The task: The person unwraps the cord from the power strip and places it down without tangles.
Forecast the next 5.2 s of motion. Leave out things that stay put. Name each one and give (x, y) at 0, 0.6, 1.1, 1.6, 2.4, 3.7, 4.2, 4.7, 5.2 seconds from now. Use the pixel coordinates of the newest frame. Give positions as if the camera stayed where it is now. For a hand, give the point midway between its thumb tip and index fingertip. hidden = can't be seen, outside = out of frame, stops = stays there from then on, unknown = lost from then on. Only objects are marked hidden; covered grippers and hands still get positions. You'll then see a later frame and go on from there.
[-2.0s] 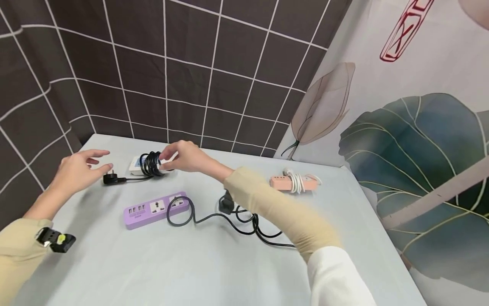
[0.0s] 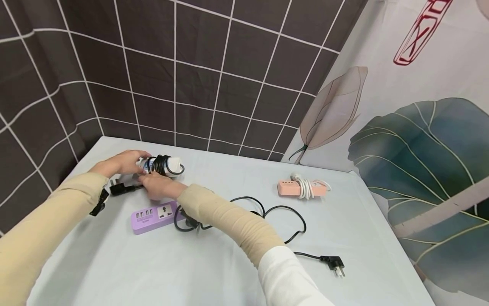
right hand: (145, 188) (144, 194) (154, 194) (166, 188) (182, 185) (188, 174) (197, 165) (201, 159) (208, 162)

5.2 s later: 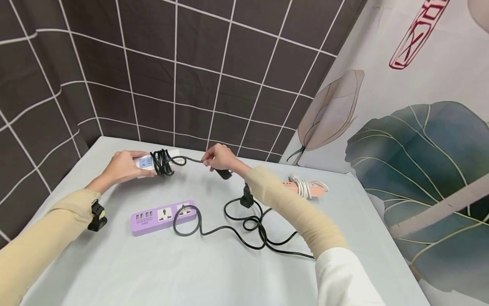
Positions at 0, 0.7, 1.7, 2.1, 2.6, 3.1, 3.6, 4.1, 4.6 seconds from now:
right hand: (207, 163) (217, 176) (208, 177) (191, 167) (186, 161) (189, 162) (189, 148) (195, 144) (202, 149)

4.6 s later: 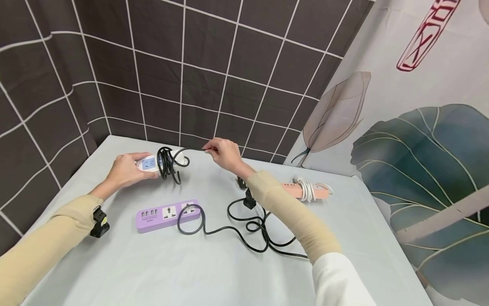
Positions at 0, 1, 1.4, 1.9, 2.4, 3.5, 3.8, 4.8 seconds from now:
right hand: (207, 149) (220, 166) (230, 169) (231, 167) (211, 165) (197, 168) (199, 162) (209, 162)

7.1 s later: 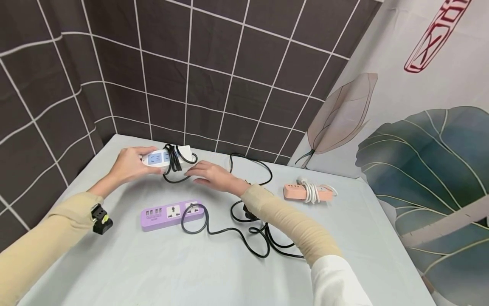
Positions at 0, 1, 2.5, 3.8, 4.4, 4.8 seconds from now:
white and blue power strip with black cord: (167, 156) (166, 159) (166, 165) (163, 163) (158, 157) (156, 153)
right hand: (191, 178) (199, 170) (213, 149) (225, 163) (227, 179) (225, 182)

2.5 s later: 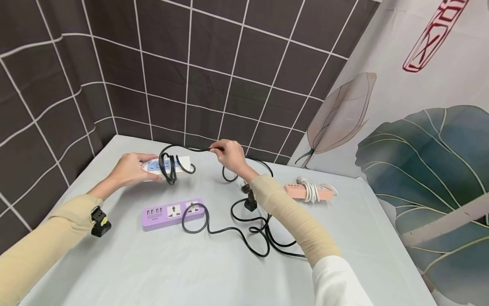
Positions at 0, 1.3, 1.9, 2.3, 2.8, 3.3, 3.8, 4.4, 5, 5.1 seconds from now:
white and blue power strip with black cord: (167, 165) (163, 163) (159, 157) (157, 153) (156, 151) (155, 150) (159, 153) (166, 153) stops
left hand: (160, 167) (155, 165) (152, 161) (151, 158) (149, 156) (149, 155) (153, 157) (158, 157) stops
right hand: (213, 148) (225, 163) (227, 179) (225, 182) (220, 174) (212, 168) (190, 170) (182, 181) (196, 173) (198, 171)

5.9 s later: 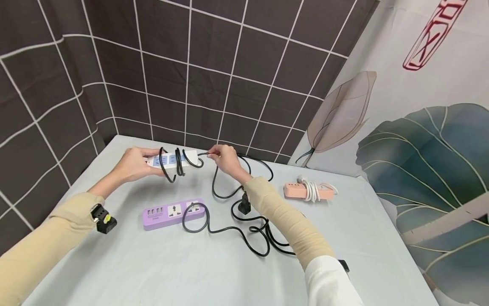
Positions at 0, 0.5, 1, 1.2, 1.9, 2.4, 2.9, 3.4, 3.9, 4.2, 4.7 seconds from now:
right hand: (210, 155) (219, 145) (234, 139) (240, 140) (234, 160) (223, 154) (200, 155) (202, 162) (213, 166) (214, 160) (215, 153)

